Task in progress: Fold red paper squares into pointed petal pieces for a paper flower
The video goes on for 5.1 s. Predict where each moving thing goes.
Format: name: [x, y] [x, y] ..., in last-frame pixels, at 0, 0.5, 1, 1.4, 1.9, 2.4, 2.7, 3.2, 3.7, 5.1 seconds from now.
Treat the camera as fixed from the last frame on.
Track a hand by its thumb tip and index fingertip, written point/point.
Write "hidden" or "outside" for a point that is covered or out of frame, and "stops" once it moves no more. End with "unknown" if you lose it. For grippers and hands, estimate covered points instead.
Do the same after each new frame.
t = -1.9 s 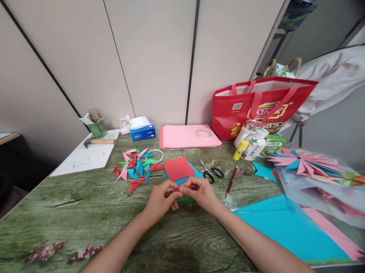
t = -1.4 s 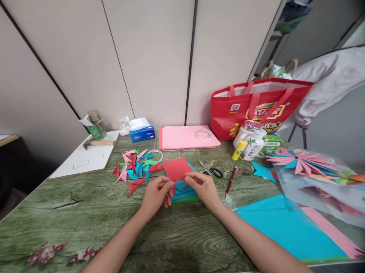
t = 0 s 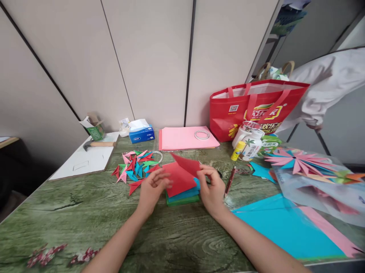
red paper square: [182, 174] [176, 183] [176, 185] stops
left hand: [169, 179]/[165, 170] [175, 185]/[170, 173] [173, 181]/[171, 176] [174, 183]/[172, 180] stops
right hand: [200, 174]/[198, 176] [178, 193]/[183, 173] [179, 190]/[180, 181] [180, 186]/[178, 182] [181, 186]/[179, 184] [181, 185]/[179, 184] [181, 187]/[180, 183] [181, 186]/[180, 183] [181, 186]/[180, 186] [178, 194]/[179, 187]

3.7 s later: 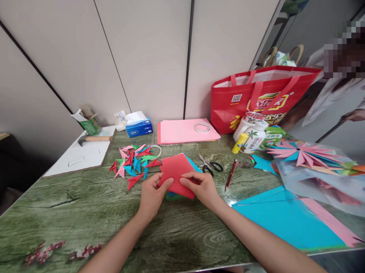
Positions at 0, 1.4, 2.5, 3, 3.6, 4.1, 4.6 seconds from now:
left hand: [173, 180]/[173, 175] [172, 180]/[174, 176] [166, 175]/[167, 170] [168, 176]/[169, 172] [168, 177]/[172, 174] [173, 181]/[173, 171] [176, 182]/[175, 179]
right hand: [181, 181]/[180, 180] [178, 189]/[179, 182] [183, 182]/[187, 179] [186, 174]/[188, 173] [186, 173]/[190, 175] [181, 180]/[181, 176] [182, 179]/[181, 178]

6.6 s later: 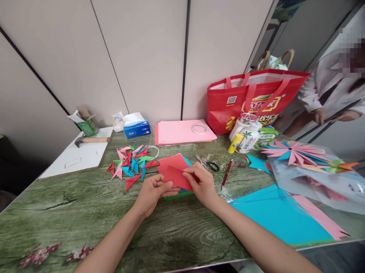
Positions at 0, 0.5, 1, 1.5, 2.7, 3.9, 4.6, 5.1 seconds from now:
red paper square: [177, 179] [176, 179] [175, 181] [174, 175] [178, 176] [173, 190] [168, 187] [165, 186]
black-handled scissors: [205, 164] [205, 164] [205, 164] [205, 164] [205, 164] [200, 162] [183, 164] [176, 190]
left hand: [175, 183]/[172, 182] [173, 183]/[170, 165] [174, 188]/[177, 177] [170, 184]/[174, 173] [160, 171]/[169, 170] [170, 177]/[172, 178] [161, 173]/[164, 171] [157, 172]/[159, 171]
right hand: [186, 174]/[183, 175] [183, 174]/[181, 177] [179, 180]/[182, 172] [180, 183]/[182, 164] [187, 171]/[186, 169] [195, 166]/[190, 163] [187, 172]/[182, 157] [173, 210]/[165, 191]

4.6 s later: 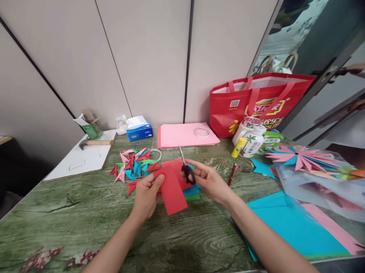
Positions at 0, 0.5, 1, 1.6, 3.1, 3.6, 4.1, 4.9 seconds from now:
black-handled scissors: [186, 168] [181, 196] [181, 193] [183, 192] stops
right hand: [190, 176]/[185, 161] [177, 216]/[169, 195] [177, 207]/[167, 187] [175, 210]/[169, 193] [171, 208]/[177, 199] [172, 215]/[179, 199] [172, 218]/[180, 200] [172, 209]/[178, 200]

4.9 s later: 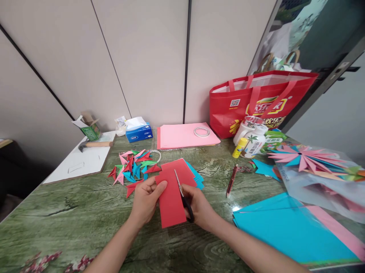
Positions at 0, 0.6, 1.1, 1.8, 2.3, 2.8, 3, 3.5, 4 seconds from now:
red paper square: [171, 199] [170, 198] [171, 200] [170, 202] [169, 202] [158, 187] [154, 182] [162, 189] [170, 184]
black-handled scissors: [183, 198] [182, 197] [197, 177] [187, 189] [189, 187] [211, 167] [214, 169] stops
right hand: [171, 213]/[178, 204] [172, 216]/[177, 202] [187, 180]/[192, 174] [179, 201]/[180, 193] [179, 194]/[182, 191] [212, 172]/[215, 166] [181, 192]/[177, 177] [179, 197]/[174, 190] [168, 193]/[172, 190]

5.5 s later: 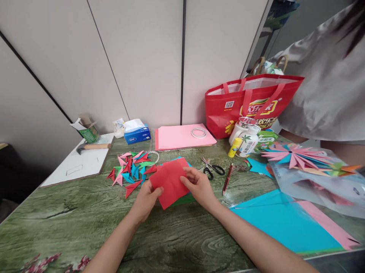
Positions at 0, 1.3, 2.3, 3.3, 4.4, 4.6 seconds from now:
left hand: [167, 189]/[168, 176] [170, 188]/[172, 178] [168, 183]/[163, 170] [167, 183]/[168, 177] stops
right hand: [181, 178]/[180, 173] [178, 182]/[176, 181] [177, 184]/[177, 177] [177, 185]/[176, 178] [176, 184]/[179, 177] [176, 184]/[180, 179]

